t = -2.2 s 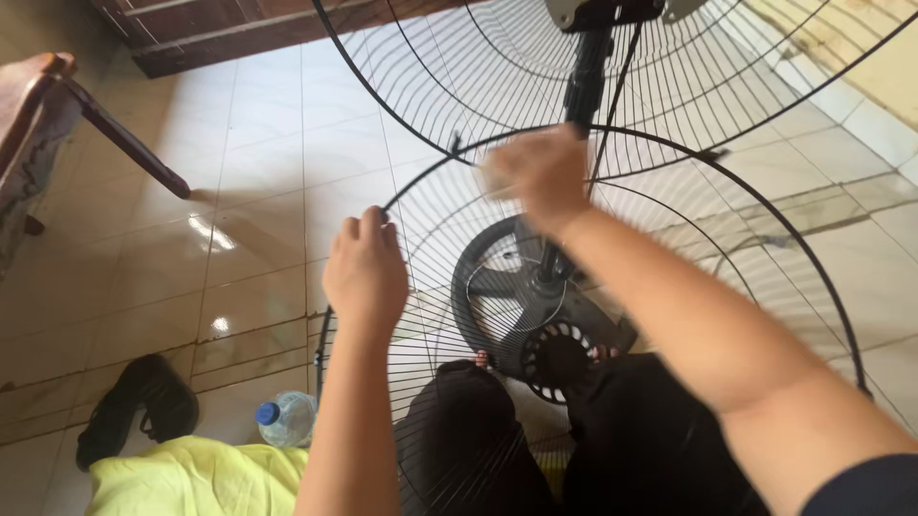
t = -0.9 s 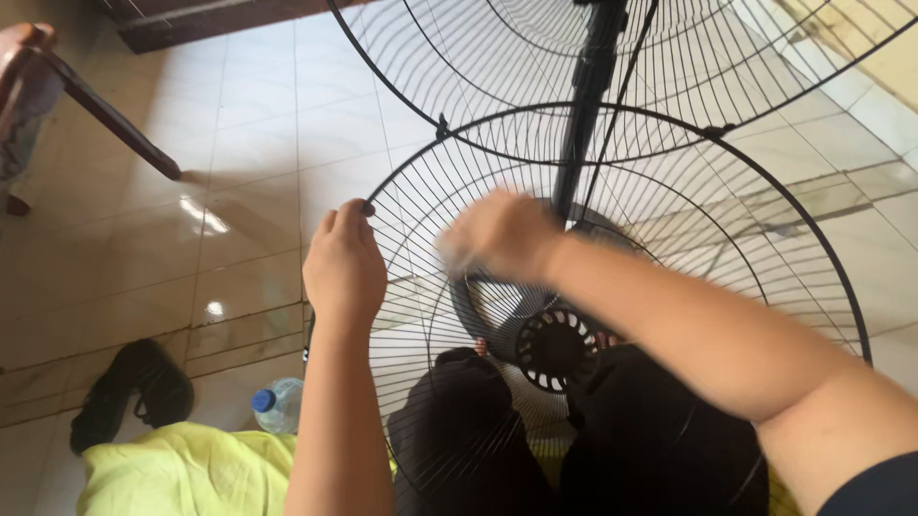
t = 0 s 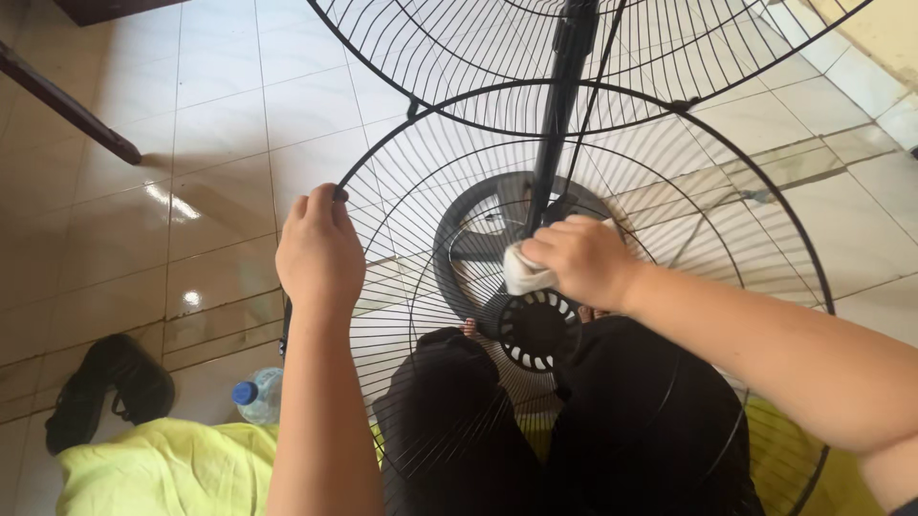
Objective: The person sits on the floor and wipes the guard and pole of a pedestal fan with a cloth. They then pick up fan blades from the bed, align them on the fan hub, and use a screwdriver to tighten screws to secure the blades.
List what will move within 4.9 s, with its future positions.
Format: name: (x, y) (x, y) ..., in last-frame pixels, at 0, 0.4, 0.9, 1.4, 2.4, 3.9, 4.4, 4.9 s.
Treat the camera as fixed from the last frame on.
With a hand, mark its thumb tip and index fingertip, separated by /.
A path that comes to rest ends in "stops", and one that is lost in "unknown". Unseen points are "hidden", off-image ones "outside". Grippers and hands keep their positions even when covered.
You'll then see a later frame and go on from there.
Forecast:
black wire front fan guard: (541, 328) (532, 342) (538, 351) (538, 355) (538, 350) (502, 315) (30, 280) outside
dirty white cloth: (525, 269) (528, 265) (526, 197) (524, 147) (554, 478) outside (644, 265) (469, 352)
left hand: (338, 200)/(338, 192) (334, 216)/(335, 209) (345, 221)/(337, 216) (330, 222)/(330, 209) (328, 220)/(324, 207) (153, 203)/(165, 203) unknown
right hand: (531, 257)/(526, 252) (540, 269)/(543, 265) (522, 179)/(534, 195) (542, 147)/(528, 132) (569, 475)/(543, 461) outside/(898, 169) (615, 224)/(588, 225) (417, 315)/(378, 313)

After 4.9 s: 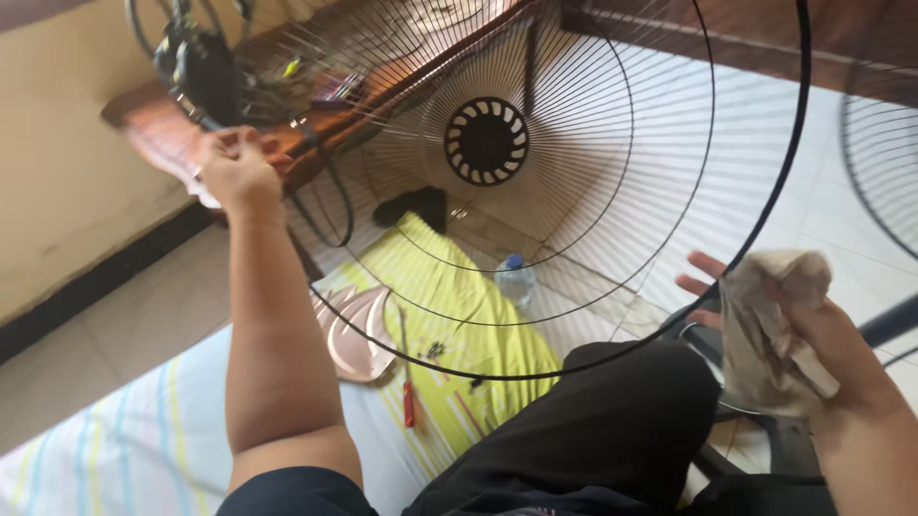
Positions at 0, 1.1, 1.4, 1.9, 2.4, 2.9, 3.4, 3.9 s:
black wire front fan guard: (488, 140) (601, 197) (628, 271) (658, 295) (653, 301) (655, 305) (642, 314) (636, 324)
dirty white cloth: (772, 330) (819, 238) (892, 294) (613, 317) (633, 248) (582, 186) (707, 209) (692, 294)
left hand: (247, 111)/(241, 116) (371, 163)/(394, 155) (434, 157)/(451, 173) (568, 168)/(544, 185) (572, 175)/(568, 186) (560, 187)/(568, 186) (541, 199)/(540, 204) (526, 206)/(527, 214)
right hand: (774, 273)/(720, 264) (848, 181)/(817, 176) (879, 261)/(894, 246) (610, 308)/(631, 306) (644, 236)/(657, 250) (597, 193)/(610, 183) (709, 211)/(728, 208) (692, 299)/(707, 301)

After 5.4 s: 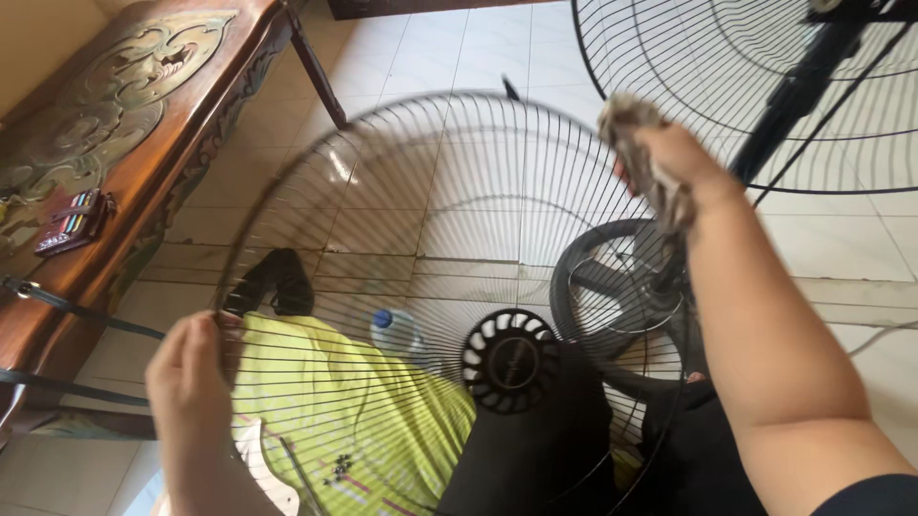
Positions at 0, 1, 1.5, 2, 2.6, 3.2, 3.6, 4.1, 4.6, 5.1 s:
black wire front fan guard: (480, 327) (529, 329) (516, 335) (525, 333) (514, 335) (513, 335) (515, 338) (518, 342) (499, 339) (489, 335)
dirty white cloth: (643, 155) (424, 259) (496, 253) (526, 213) (539, 272) (568, 160) (571, 89) (653, 138) (520, 354) (558, 268)
left hand: (200, 319)/(229, 317) (380, 154)/(346, 189) (370, 177)/(341, 215) (381, 176)/(349, 212) (376, 186)/(342, 221) (362, 188)/(333, 225) (349, 187)/(321, 215) (352, 194)/(326, 217) (339, 204)/(314, 226) (338, 210)/(313, 234)
right hand: (618, 128)/(602, 131) (449, 245)/(447, 236) (500, 253)/(518, 260) (527, 216)/(546, 235) (536, 258)/(559, 274) (572, 154)/(588, 162) (561, 93)/(567, 79) (649, 140)/(649, 123) (513, 349)/(537, 353) (566, 260)/(568, 268)

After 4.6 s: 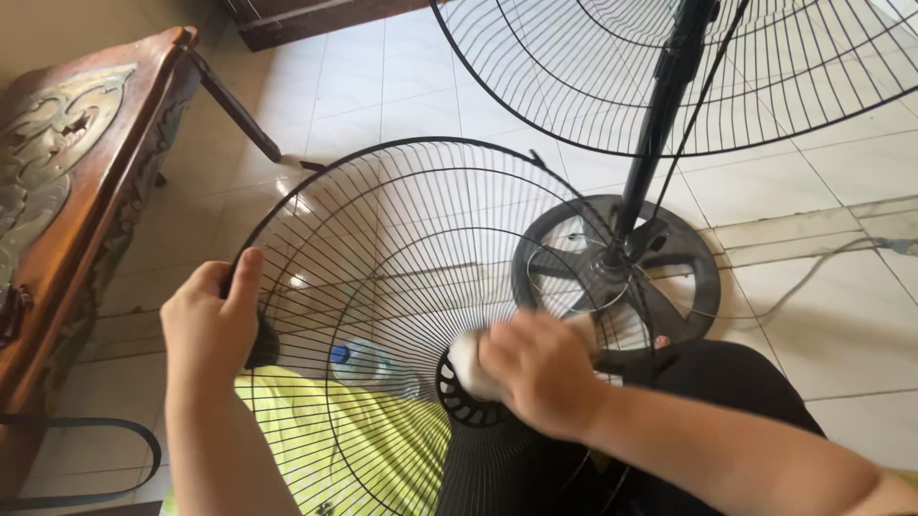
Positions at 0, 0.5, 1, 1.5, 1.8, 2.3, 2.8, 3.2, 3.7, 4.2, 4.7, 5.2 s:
black wire front fan guard: (452, 348) (444, 345) (435, 354) (434, 347) (426, 317) (457, 329) (459, 336) (433, 344) (438, 345) (424, 357) (441, 393) (435, 398)
dirty white cloth: (470, 361) (496, 266) (525, 260) (605, 224) (613, 111) (560, 37) (416, 72) (597, 147) (476, 337) (485, 340) (533, 317) (497, 345)
left hand: (253, 249)/(237, 276) (259, 254)/(241, 283) (259, 274)/(245, 302) (236, 274)/(236, 305) (199, 282)/(235, 309) (281, 132)/(235, 75) (382, 99)/(344, 120) (329, 120)/(292, 140) (375, 146)/(330, 161) (376, 199)/(342, 222) (332, 324)/(277, 301) (272, 420)/(296, 402)
right hand: (462, 357)/(488, 356) (500, 257)/(507, 263) (531, 267)/(532, 252) (593, 206)/(584, 212) (601, 112)/(601, 101) (534, 83)/(543, 31) (414, 85)/(421, 61) (586, 150)/(585, 136) (502, 335)/(506, 337) (494, 353)/(507, 346) (536, 329)/(538, 310) (507, 350)/(511, 337)

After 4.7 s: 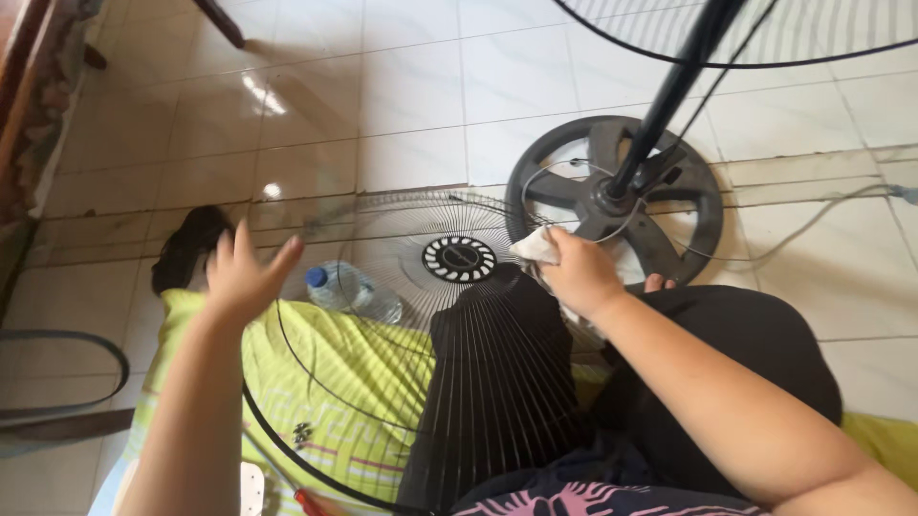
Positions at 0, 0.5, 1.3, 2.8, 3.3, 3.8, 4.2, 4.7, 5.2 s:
black wire front fan guard: (430, 322) (424, 329) (431, 243) (435, 276) (433, 282) (442, 282) (453, 296) (470, 280) (468, 278)
dirty white cloth: (536, 248) (497, 278) (367, 434) (423, 184) (478, 221) (485, 268) (502, 239) (425, 363) (458, 300)
left hand: (309, 243)/(242, 212) (243, 345)/(271, 325) (283, 329)/(312, 340) (308, 350)/(327, 362) (290, 345)/(313, 352) (275, 298)/(293, 309) (269, 377)/(325, 324) (391, 368)/(406, 362) (348, 334)/(372, 339)
right hand: (539, 261)/(543, 240) (508, 284)/(513, 269) (396, 416)/(395, 414) (436, 194)/(430, 185) (465, 235)/(474, 216) (468, 279)/(489, 258) (504, 250)/(517, 238) (433, 372)/(444, 352) (466, 312)/(481, 296)

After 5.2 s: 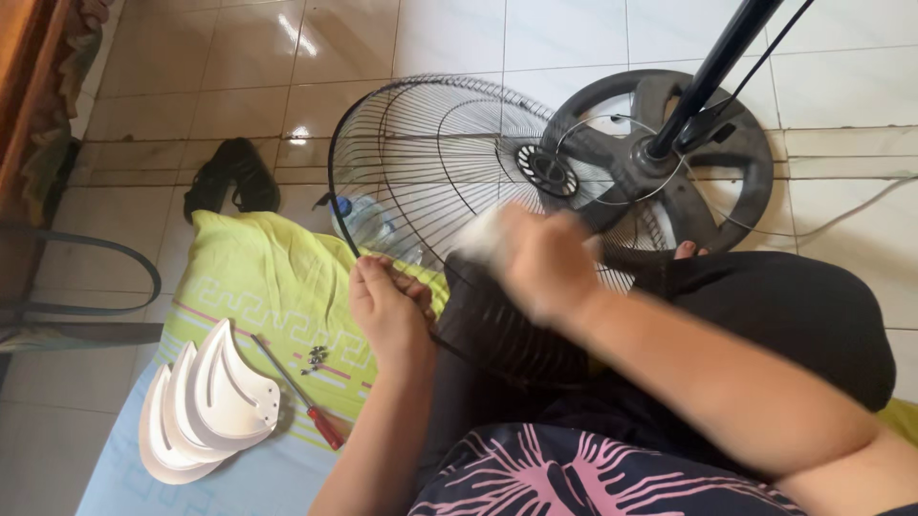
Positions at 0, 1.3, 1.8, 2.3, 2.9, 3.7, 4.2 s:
black wire front fan guard: (495, 215) (507, 201) (499, 208) (500, 224) (489, 227) (300, 221) hidden
dirty white cloth: (482, 238) (460, 256) (466, 324) (635, 216) (691, 184) (607, 163) (630, 171)
left hand: (367, 261)/(391, 268) (401, 272)/(414, 276) (360, 253)/(378, 262) (354, 242)/(368, 255) (330, 264)/(343, 279) (48, 283)/(97, 284) unknown
right hand: (489, 251)/(506, 237) (474, 268)/(489, 255) (475, 333)/(491, 318) (631, 185)/(636, 188) (704, 116)/(698, 114) (600, 110)/(581, 122) (645, 111)/(592, 105)

